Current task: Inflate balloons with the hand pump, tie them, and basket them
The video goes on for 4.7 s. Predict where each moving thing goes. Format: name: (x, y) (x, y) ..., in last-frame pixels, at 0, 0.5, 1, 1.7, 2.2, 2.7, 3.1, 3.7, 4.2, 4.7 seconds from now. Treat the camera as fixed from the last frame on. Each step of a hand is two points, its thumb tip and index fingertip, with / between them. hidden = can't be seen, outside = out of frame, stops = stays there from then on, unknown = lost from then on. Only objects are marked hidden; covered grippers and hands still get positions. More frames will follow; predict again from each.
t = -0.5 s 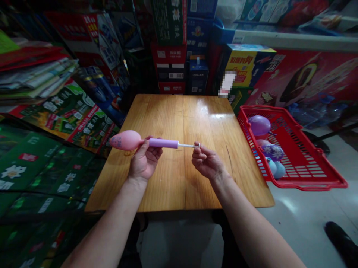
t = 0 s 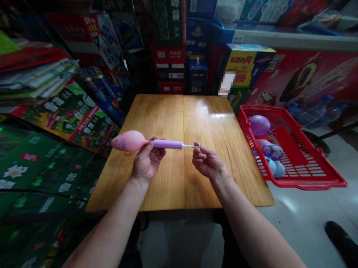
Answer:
pink balloon: (129, 141) (126, 142) (133, 141) (137, 140) (132, 145) (131, 144) (119, 142) (126, 143) (123, 141) (120, 142)
purple hand pump: (168, 144) (165, 144) (170, 146) (170, 148) (170, 147) (170, 149) (159, 142) (167, 146) (166, 145) (161, 143)
right hand: (197, 145)/(196, 144) (197, 146)/(196, 144) (195, 147)/(194, 145) (191, 150)/(189, 148) (191, 149)/(189, 147) (193, 148)/(192, 147) (198, 146)/(198, 144) stops

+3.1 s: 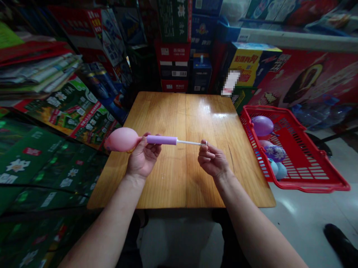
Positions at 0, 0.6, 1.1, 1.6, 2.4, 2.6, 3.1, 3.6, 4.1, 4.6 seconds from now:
pink balloon: (122, 139) (129, 141) (126, 139) (123, 139) (137, 140) (124, 138) (129, 139) (131, 139) stops
purple hand pump: (162, 140) (170, 145) (168, 143) (164, 142) (175, 148) (164, 142) (169, 145) (170, 146) (172, 147) (174, 147)
left hand: (150, 139)/(153, 136) (153, 142)/(156, 137) (154, 142)/(156, 137) (153, 142)/(156, 137) (161, 145)/(163, 141) (152, 140)/(155, 137) (154, 142)/(157, 138) stops
right hand: (201, 145)/(201, 144) (198, 147)/(198, 146) (201, 146)/(201, 145) (201, 146)/(201, 145) (194, 149)/(193, 148) (200, 146)/(200, 144) (199, 147)/(199, 145) stops

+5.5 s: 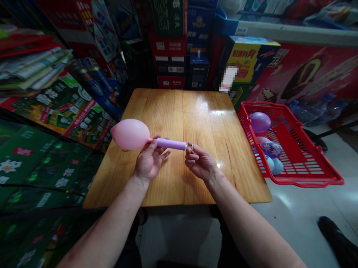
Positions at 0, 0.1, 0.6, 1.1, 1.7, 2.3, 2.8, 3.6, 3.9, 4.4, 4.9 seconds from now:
pink balloon: (131, 134) (131, 136) (130, 134) (124, 132) (117, 135) (133, 134) (131, 130) (127, 136) (123, 137) (126, 135) (126, 134)
left hand: (157, 141)/(159, 138) (155, 141)/(158, 138) (152, 140)/(156, 136) (150, 139)/(153, 136) (150, 139)/(153, 135) (156, 141)/(158, 138) (153, 141)/(156, 137) stops

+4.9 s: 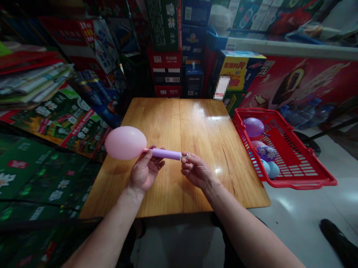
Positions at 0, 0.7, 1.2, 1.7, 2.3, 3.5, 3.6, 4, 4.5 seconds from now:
pink balloon: (126, 143) (112, 145) (123, 145) (132, 136) (102, 142) (82, 146) (70, 142) (62, 147) (32, 173)
purple hand pump: (167, 154) (161, 149) (166, 154) (167, 153) (154, 148) (181, 148) (181, 150) (170, 153) (162, 157)
left hand: (152, 151)/(155, 147) (147, 148)/(149, 144) (148, 149)/(152, 146) (151, 150)/(153, 147) (143, 148)/(144, 145) (119, 145)/(123, 143) (111, 144)/(115, 142) (97, 153)/(102, 151) (84, 176)/(91, 174)
right hand: (188, 156)/(186, 154) (193, 151)/(191, 150) (189, 154)/(187, 153) (189, 154)/(186, 152) (191, 151)/(190, 150) (187, 152)/(187, 155) (186, 152)/(186, 155) (172, 161)/(177, 154) (155, 168)/(160, 159)

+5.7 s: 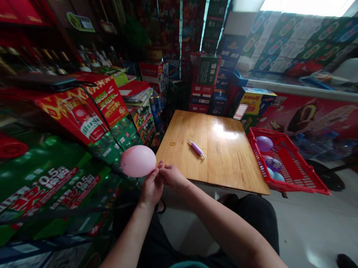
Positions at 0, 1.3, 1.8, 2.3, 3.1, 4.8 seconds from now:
pink balloon: (138, 161) (152, 172) (150, 168) (153, 167) (163, 170) (183, 176)
yellow rubber band: (173, 144) (173, 144) (173, 144) (175, 145) (179, 147) (185, 155)
left hand: (159, 169)/(161, 165) (161, 163)/(162, 160) (156, 156)/(157, 157) (154, 152)/(155, 154) (163, 153)/(164, 154) (185, 156)/(184, 155)
right hand: (157, 170)/(160, 173) (161, 161)/(161, 164) (163, 150)/(164, 154) (173, 143)/(173, 144) (181, 146)/(181, 149) (186, 152)/(188, 156)

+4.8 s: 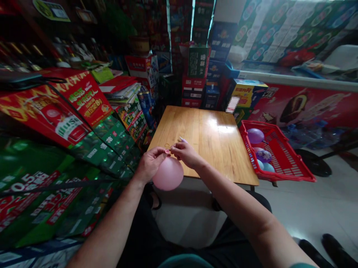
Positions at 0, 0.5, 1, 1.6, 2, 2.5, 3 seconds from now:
pink balloon: (167, 173) (173, 180) (172, 173) (166, 181) stops
yellow rubber band: (169, 152) (178, 157) (178, 157) (173, 161) (177, 161) stops
left hand: (168, 153)/(169, 152) (176, 156)/(174, 155) (174, 155)/(171, 151) (173, 160)/(173, 158) (172, 158)/(170, 156) (175, 159)/(173, 158) (174, 162)/(174, 158)
right hand: (170, 149)/(173, 153) (179, 151)/(181, 156) unknown

